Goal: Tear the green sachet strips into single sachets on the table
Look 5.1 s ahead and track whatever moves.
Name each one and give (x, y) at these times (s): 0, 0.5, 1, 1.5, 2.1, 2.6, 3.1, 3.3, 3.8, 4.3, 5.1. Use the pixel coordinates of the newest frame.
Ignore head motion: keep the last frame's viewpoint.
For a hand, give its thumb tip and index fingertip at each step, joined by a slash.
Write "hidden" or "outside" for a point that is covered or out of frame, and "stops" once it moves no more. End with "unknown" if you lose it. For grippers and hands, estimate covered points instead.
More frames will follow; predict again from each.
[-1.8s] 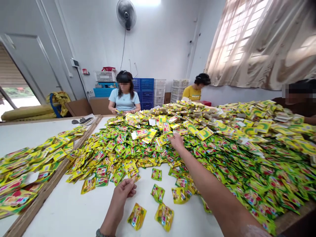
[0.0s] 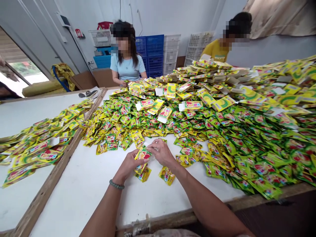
yellow printed carton: (165, 114) (165, 114) (165, 112) (164, 116) (133, 153) (132, 161) (132, 168) (132, 167) (126, 164) (134, 167) (132, 165)
yellow sachet: (144, 174) (144, 174) (144, 174) (144, 174) (144, 174) (144, 174) (144, 174) (144, 174) (142, 174) (144, 152) hidden
green sachet: (162, 158) (162, 158) (162, 158) (162, 158) (159, 157) (158, 155) (142, 155) (139, 155) (133, 150) hidden hidden
right hand: (148, 148)/(147, 148) (143, 149)/(142, 146) (163, 122)/(158, 120) (167, 123)/(160, 117) (142, 150)/(144, 149) (155, 151)/(155, 149) (140, 155)/(140, 152) (141, 148)/(138, 143) (142, 176)/(144, 172) (142, 150)/(145, 151) (140, 151)/(140, 151)

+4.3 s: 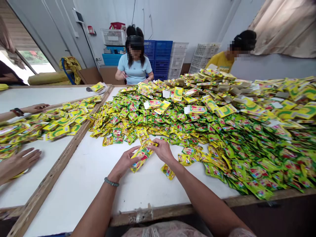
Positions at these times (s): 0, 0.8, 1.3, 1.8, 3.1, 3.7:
yellow printed carton: (140, 159) (138, 156) (130, 153) hidden hidden hidden
left hand: (142, 157)/(141, 146) (141, 154)/(141, 144) (133, 149)/(131, 146) (93, 139)/(84, 134) (144, 150)/(140, 150) (146, 152)/(145, 151)
right hand: (147, 144)/(149, 146) (145, 145)/(145, 145) (146, 145)/(144, 143) (162, 140)/(161, 137) (148, 150)/(149, 150) (161, 144)/(159, 142)

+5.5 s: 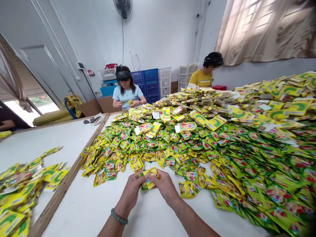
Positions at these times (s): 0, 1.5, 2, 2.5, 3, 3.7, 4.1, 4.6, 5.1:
yellow printed carton: (144, 128) (140, 175) (149, 188) (150, 192) (147, 190) (133, 192) hidden hidden hidden
yellow sachet: (150, 178) (153, 184) (163, 167) (159, 175) hidden hidden hidden hidden hidden
left hand: (149, 174)/(149, 174) (138, 177)/(142, 169) (148, 188)/(150, 182) (152, 195)/(153, 187) (151, 192)/(151, 183) (133, 191)/(133, 185) unknown
right hand: (149, 174)/(149, 175) (152, 180)/(151, 180) (161, 167)/(161, 166) (157, 175)/(159, 177) (153, 176)/(154, 177) (148, 180)/(146, 173) (166, 167)/(167, 163) (157, 176)/(158, 178) (150, 179)/(150, 180)

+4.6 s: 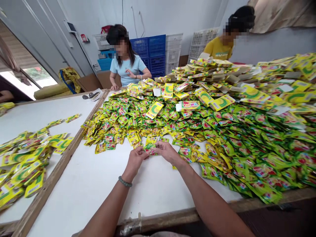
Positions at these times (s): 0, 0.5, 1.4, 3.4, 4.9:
yellow printed carton: (155, 109) (155, 109) (155, 109) (139, 140) (144, 163)
left hand: (151, 152)/(149, 152) (145, 151)/(143, 153) (130, 140)/(130, 142) (140, 133)/(143, 138) (148, 159)/(147, 152)
right hand: (151, 148)/(153, 151) (145, 151)/(145, 152) (153, 149)/(152, 149) unknown

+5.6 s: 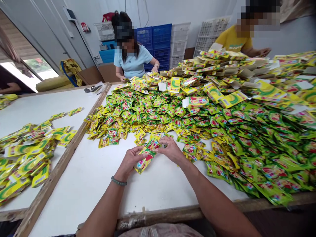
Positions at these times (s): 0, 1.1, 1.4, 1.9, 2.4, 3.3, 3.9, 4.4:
left hand: (148, 155)/(147, 149) (148, 156)/(148, 151) (147, 152)/(147, 146) (145, 153)/(143, 149) (148, 157)/(148, 151) (113, 138)/(109, 138) (155, 138)/(151, 139) (157, 140)/(153, 137)
right hand: (153, 150)/(156, 146) (147, 151)/(147, 157) (147, 150)/(148, 148) (144, 155)/(144, 152) (147, 150)/(147, 148) (165, 150)/(166, 144) (165, 139)/(164, 136) (166, 138)/(164, 136)

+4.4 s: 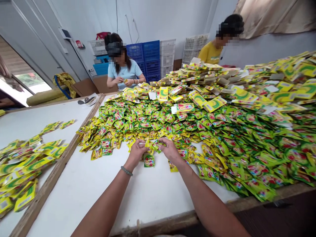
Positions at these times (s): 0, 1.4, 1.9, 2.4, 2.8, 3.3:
yellow printed carton: hidden hidden (141, 95) (131, 119) (119, 148) (110, 165)
yellow printed carton: hidden hidden hidden hidden (127, 153) (120, 168)
left hand: (150, 147)/(146, 144) (133, 102)/(137, 87) (137, 99)/(137, 93) unknown

